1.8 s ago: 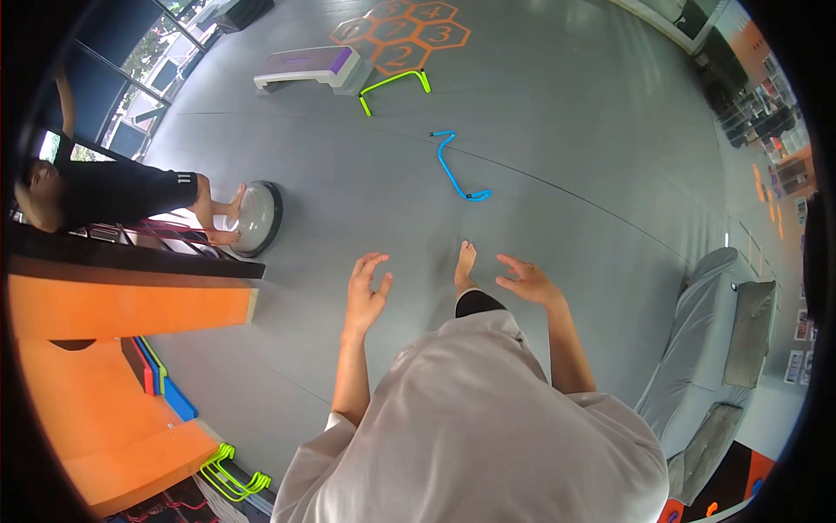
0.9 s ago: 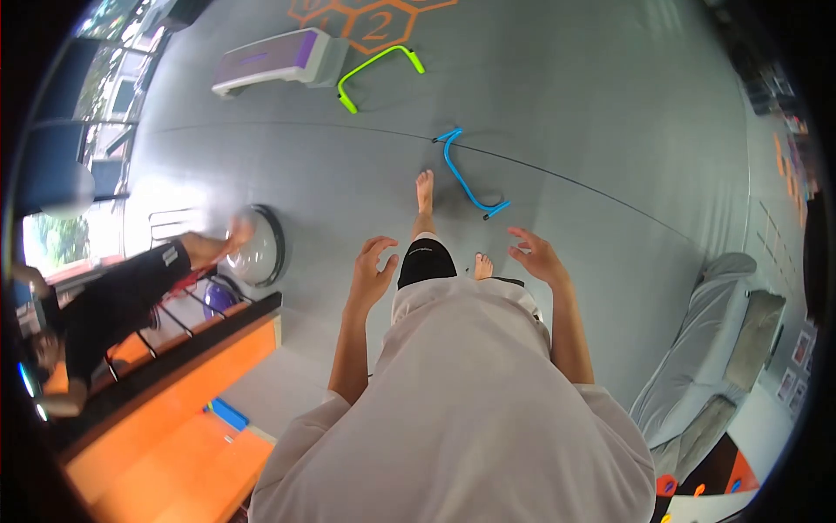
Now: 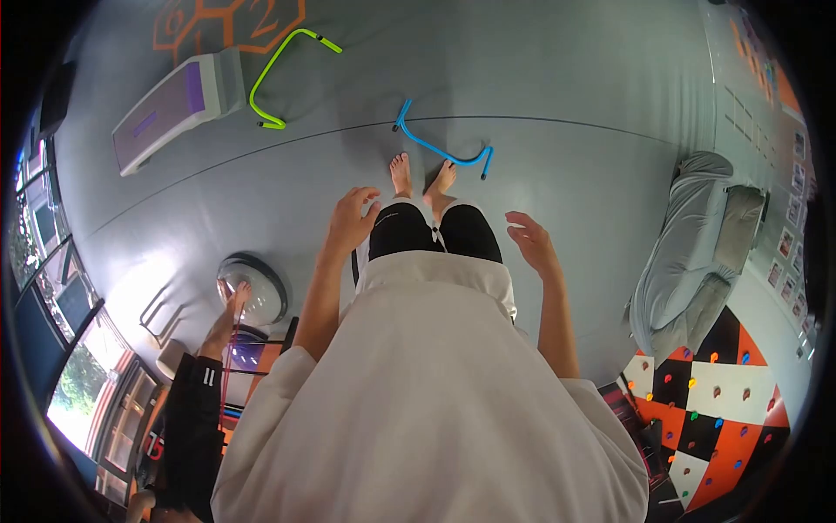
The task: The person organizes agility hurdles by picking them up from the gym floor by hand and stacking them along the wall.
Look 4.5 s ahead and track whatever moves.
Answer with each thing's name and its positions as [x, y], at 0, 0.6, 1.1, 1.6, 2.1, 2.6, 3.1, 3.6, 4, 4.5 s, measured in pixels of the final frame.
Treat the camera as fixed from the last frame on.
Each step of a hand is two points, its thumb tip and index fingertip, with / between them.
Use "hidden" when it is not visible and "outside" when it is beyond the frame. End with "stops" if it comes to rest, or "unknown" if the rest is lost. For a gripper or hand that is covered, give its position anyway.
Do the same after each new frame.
blue agility hurdle: [438, 152] [438, 152] [449, 130] [453, 48] [370, 80] [441, 248] [554, 401] [631, 394] [648, 383] [652, 392]
left hand: [378, 204]/[377, 193] [398, 146]/[394, 144] [396, 119]/[392, 121] [285, 143]/[288, 128] [281, 244]/[300, 256] [466, 343]/[483, 342] [595, 427]/[594, 441] [660, 369]/[656, 370] [675, 403]/[676, 407] [670, 381]/[672, 379]
right hand: [510, 228]/[508, 216] [509, 151]/[511, 153] [502, 134]/[505, 140] [614, 182]/[614, 153] [570, 72]/[568, 86] [540, 115]/[545, 113] [569, 378]/[564, 368] [657, 403]/[653, 394] [651, 392]/[649, 394] [637, 411]/[634, 412]

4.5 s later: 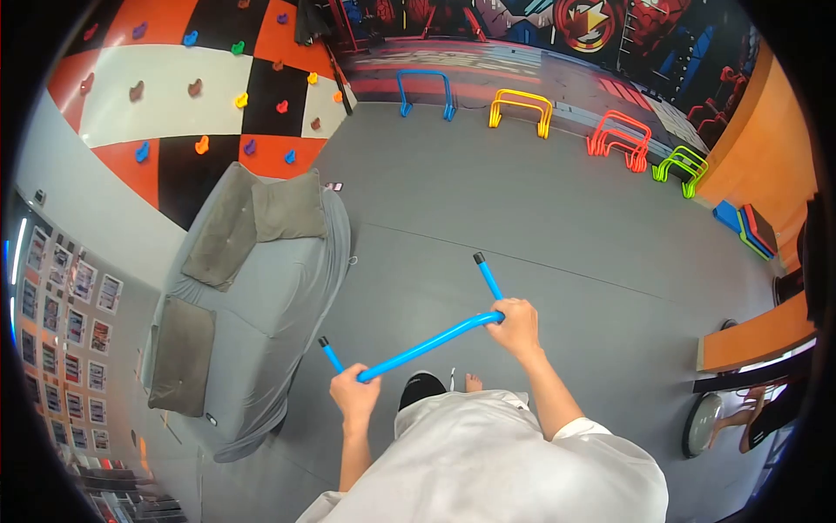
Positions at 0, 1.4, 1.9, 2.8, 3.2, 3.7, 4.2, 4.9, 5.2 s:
blue agility hurdle: [428, 345] [392, 80] [391, 59] [407, 78] [425, 98] [425, 93] [425, 93] hidden hidden
left hand: [376, 372]/[368, 374] [339, 113]/[336, 118] [346, 83]/[350, 85] [377, 83]/[374, 85] [402, 105]/[400, 106] [402, 93]/[400, 95] [399, 49]/[402, 50] [416, 62]/[418, 65] [410, 72]/[411, 76]
right hand: [485, 322]/[493, 320] [446, 89]/[444, 95] [431, 66]/[432, 69] [435, 98]/[442, 102] [444, 115]/[448, 118] [431, 108]/[440, 112] [427, 38]/[432, 36] [380, 69]/[383, 70] [361, 84]/[364, 87]

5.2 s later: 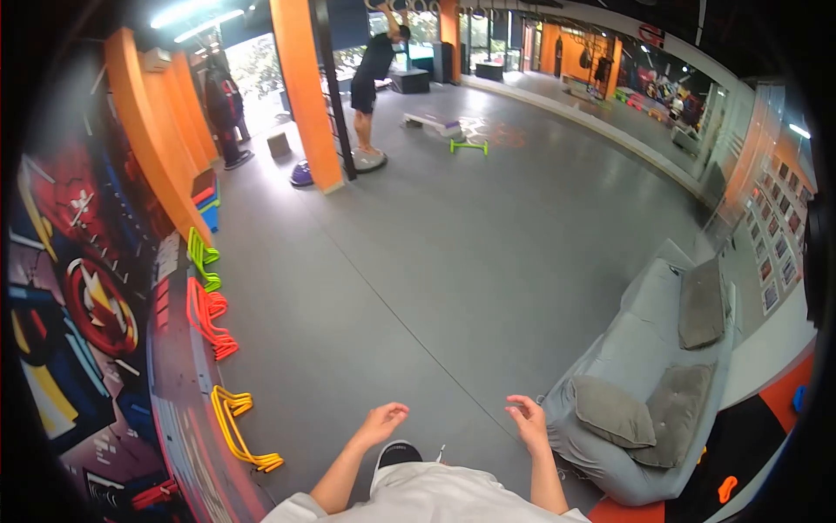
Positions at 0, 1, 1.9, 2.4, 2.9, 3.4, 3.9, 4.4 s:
left hand: [403, 414]/[406, 410] [421, 212]/[422, 213] [410, 140]/[412, 144] [440, 122]/[441, 124] [436, 113]/[438, 116] [447, 94]/[448, 96] [459, 101]/[459, 103] [456, 98]/[456, 101]
right hand: [511, 411]/[509, 400] [492, 258]/[496, 262] [466, 148]/[468, 147] [480, 152]/[490, 155] [468, 105]/[469, 106] [478, 100]/[481, 101] [497, 101]/[497, 106] [481, 95]/[480, 99]

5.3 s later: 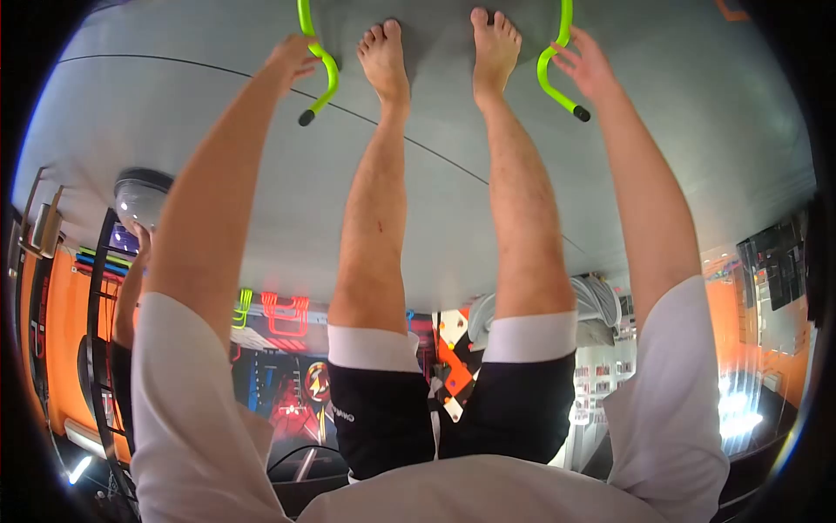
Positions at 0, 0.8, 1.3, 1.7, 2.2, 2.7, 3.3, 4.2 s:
lime green agility hurdle: [313, 39] outside outside [506, 445] [500, 422] [428, 438] [379, 427] [315, 404]
left hand: [313, 36]/[311, 38] outside outside [517, 464]/[518, 458] [512, 444]/[514, 440] [441, 444]/[445, 446] [399, 434]/[403, 434] [343, 413]/[345, 411]
right hand: [569, 24]/[566, 29] outside outside [501, 482]/[484, 479] [479, 442]/[473, 440] [404, 453]/[405, 456] [347, 445]/[351, 447] [290, 416]/[291, 413]

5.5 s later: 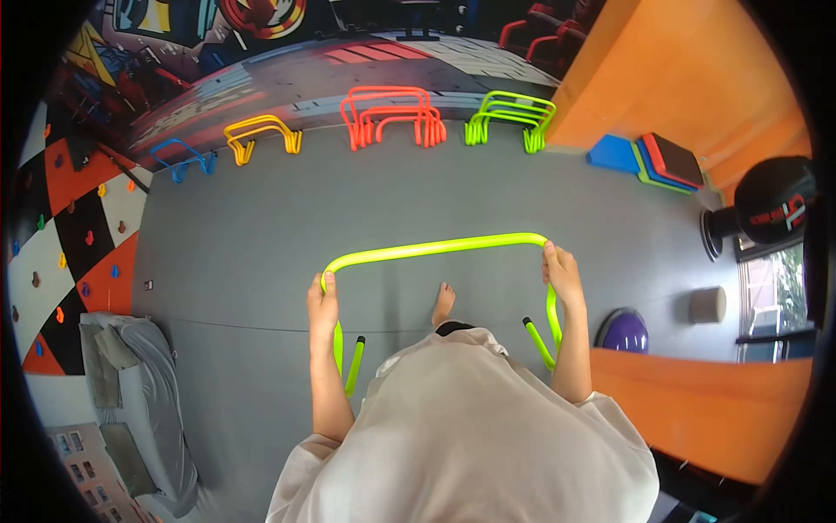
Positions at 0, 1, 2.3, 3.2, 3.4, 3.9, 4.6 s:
lime green agility hurdle: [436, 246] [464, 107] [499, 131] [496, 137] [498, 130] [476, 131] [499, 130]
left hand: [327, 272]/[335, 286] [440, 95]/[432, 95] [483, 123]/[477, 129] stops
right hand: [547, 242]/[545, 265] [502, 125]/[508, 132] [520, 135]/[519, 138] [506, 152]/[505, 158] [515, 135]/[517, 140] stops

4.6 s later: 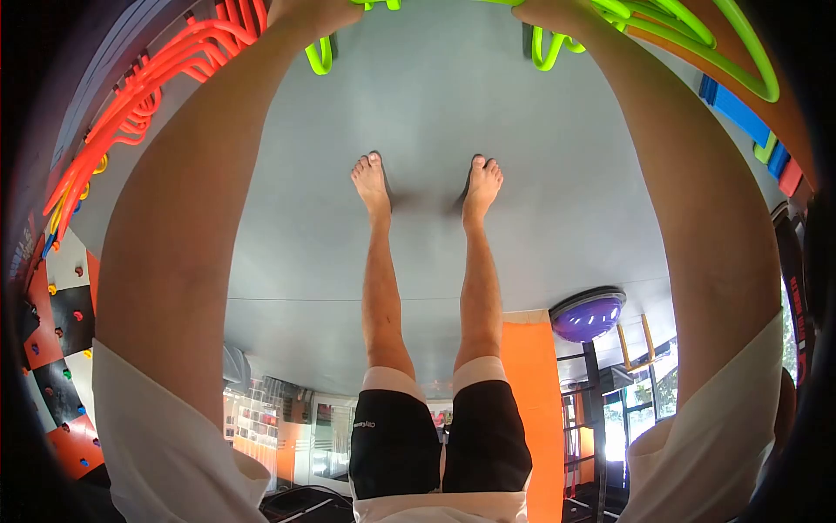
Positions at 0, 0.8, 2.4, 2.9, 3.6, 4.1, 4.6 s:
lime green agility hurdle: [438, 3] [437, 32] hidden hidden [520, 66] hidden hidden
left hand: [348, 11]/[332, 7] [349, 56]/[333, 54] unknown
right hand: [524, 15]/[537, 13] [522, 51]/[537, 47] unknown

